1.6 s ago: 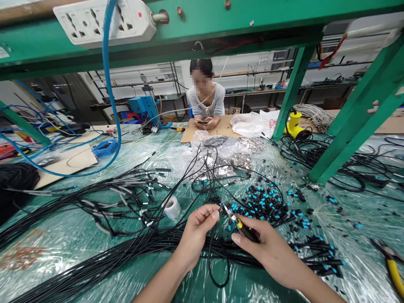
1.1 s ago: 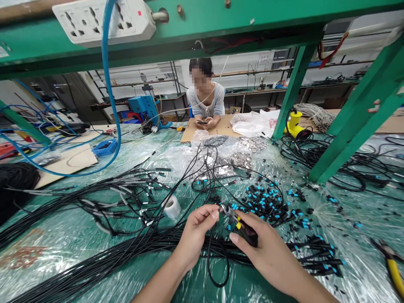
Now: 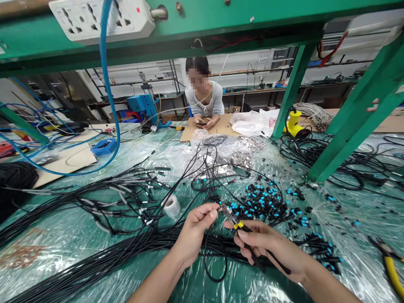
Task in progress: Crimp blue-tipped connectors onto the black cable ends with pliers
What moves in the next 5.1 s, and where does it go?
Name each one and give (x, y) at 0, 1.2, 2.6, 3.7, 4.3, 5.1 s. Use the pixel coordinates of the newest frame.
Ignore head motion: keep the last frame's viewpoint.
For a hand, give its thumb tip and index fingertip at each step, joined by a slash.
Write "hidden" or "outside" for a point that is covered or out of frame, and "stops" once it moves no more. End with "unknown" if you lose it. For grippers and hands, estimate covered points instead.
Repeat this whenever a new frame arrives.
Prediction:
black-handled pliers with yellow collars: (239, 226) (245, 215) (256, 213) (268, 216) (256, 220) (244, 232)
thin black cable: (205, 261) (207, 263) (218, 281) (216, 280) (215, 279) (210, 269)
left hand: (218, 211)/(221, 207) (218, 214)/(221, 208) (231, 229)/(233, 226) (233, 226)/(232, 246) (234, 228)/(235, 244) (221, 218)/(225, 220)
right hand: (239, 232)/(226, 226) (240, 222)/(233, 206) (241, 219)/(243, 219) (250, 214)/(252, 214) (241, 221)/(240, 222) (239, 243)/(240, 249)

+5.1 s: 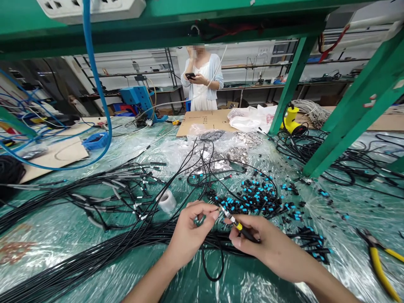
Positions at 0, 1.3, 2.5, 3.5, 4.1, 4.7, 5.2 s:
black-handled pliers with yellow collars: (239, 226) (241, 218) (310, 185) (335, 179) (321, 179) (316, 179) (317, 176)
thin black cable: (204, 263) (198, 262) (211, 170) hidden (257, 280) (195, 156) hidden
left hand: (217, 213)/(221, 214) (214, 207)/(217, 218) (209, 147)/(208, 154) outside (244, 234)/(243, 235) (190, 175)/(189, 171) (267, 215)/(260, 212)
right hand: (234, 237)/(234, 243) (234, 230)/(232, 232) (287, 183)/(290, 179) (309, 175)/(316, 169) (299, 176)/(305, 169) (294, 177)/(300, 171) (296, 175)/(299, 168)

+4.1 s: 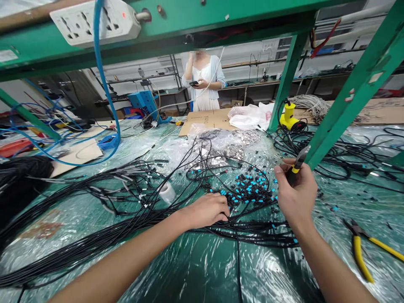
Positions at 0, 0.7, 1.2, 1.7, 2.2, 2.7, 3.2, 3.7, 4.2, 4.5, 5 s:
black-handled pliers with yellow collars: (295, 169) (291, 169) (293, 167) (258, 179) (224, 201) (220, 203) (219, 204) (218, 204) (233, 222) (240, 232) (244, 235)
thin black cable: (238, 257) (191, 152) hidden hidden hidden hidden hidden hidden hidden hidden hidden
thin black cable: hidden hidden (258, 206) (214, 198) (187, 229) (184, 235) (183, 235) (182, 234) (187, 240) (191, 245) (190, 245)
left hand: (230, 220)/(230, 221) (187, 169)/(187, 166) (253, 204)/(248, 202) (225, 176)/(223, 179) (204, 183)/(206, 188) (204, 188)/(209, 196) (205, 190)/(208, 199) (205, 190)/(207, 199) (219, 204)/(220, 216) (225, 211)/(228, 223) (224, 210)/(229, 224)
right hand: (276, 167)/(283, 161) (273, 168)/(280, 163) (274, 166)/(280, 161) (248, 183)/(248, 179) (220, 211)/(220, 214) (218, 213)/(213, 197) (217, 214)/(212, 195) (216, 214)/(211, 196) (228, 235)/(223, 215) (234, 245)/(232, 225) (239, 244)/(241, 249)

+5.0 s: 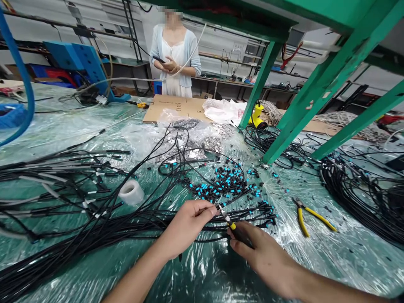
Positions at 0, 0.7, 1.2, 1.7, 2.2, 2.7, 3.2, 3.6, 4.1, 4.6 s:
black-handled pliers with yellow collars: (234, 227) (229, 222) (227, 220) (225, 219) (228, 196) (211, 198) (210, 199) (208, 199) (211, 197) (211, 196)
thin black cable: (181, 255) (183, 250) (185, 249) (184, 249) (180, 235) (182, 235) (186, 233) stops
left hand: (218, 207)/(222, 220) (214, 204)/(208, 217) (213, 201)/(211, 214) (214, 201)/(211, 212) (195, 186)/(196, 180) (194, 189)/(196, 183) (194, 191)/(198, 186) (194, 190)/(197, 185) (193, 188)/(193, 181) (192, 186)/(196, 180)
right hand: (231, 237)/(231, 241) (228, 230)/(235, 242) (228, 227)/(235, 240) (226, 227)/(235, 240) (218, 203)/(219, 204) (208, 205)/(208, 190) (207, 206)/(207, 189) (206, 206)/(205, 192) (209, 204)/(209, 191) (209, 203)/(210, 187)

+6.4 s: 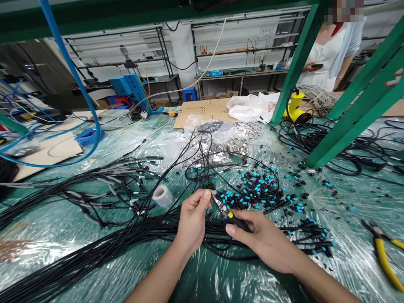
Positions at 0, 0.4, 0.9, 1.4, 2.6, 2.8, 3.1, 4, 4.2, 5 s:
left hand: (210, 192)/(216, 196) (210, 191)/(216, 199) (211, 195)/(215, 209) (209, 193)/(216, 196) (210, 194)/(216, 206) (211, 195)/(215, 202) (207, 195)/(214, 198) (207, 194)/(215, 203) (209, 197)/(213, 211) (208, 196)/(215, 197)
right hand: (228, 226)/(224, 229) (230, 225)/(226, 226) (233, 222)/(233, 196) (229, 224)/(228, 202) (231, 221)/(231, 200) (230, 225)/(228, 204) (226, 229)/(224, 218) (227, 229)/(223, 213) (229, 226)/(228, 202) (226, 231)/(229, 233)

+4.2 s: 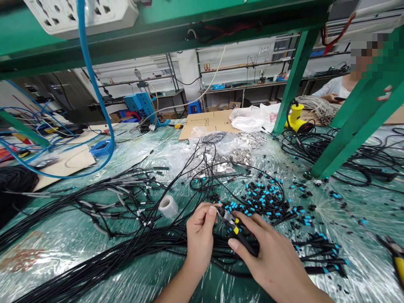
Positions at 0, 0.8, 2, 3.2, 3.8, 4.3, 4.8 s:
thin black cable: (218, 264) (218, 265) (218, 266) (224, 250) (220, 267) stops
left hand: (214, 208)/(218, 222) (213, 206)/(220, 208) (214, 205)/(222, 208) (214, 205)/(215, 223) (213, 207)/(220, 216) (215, 205)/(221, 212) (215, 210)/(219, 227)
right hand: (234, 238)/(233, 214) (231, 243)/(234, 246) (235, 238)/(231, 218) (241, 235)/(228, 253) (235, 239)/(233, 216) (234, 243)/(231, 255) (235, 240)/(232, 220)

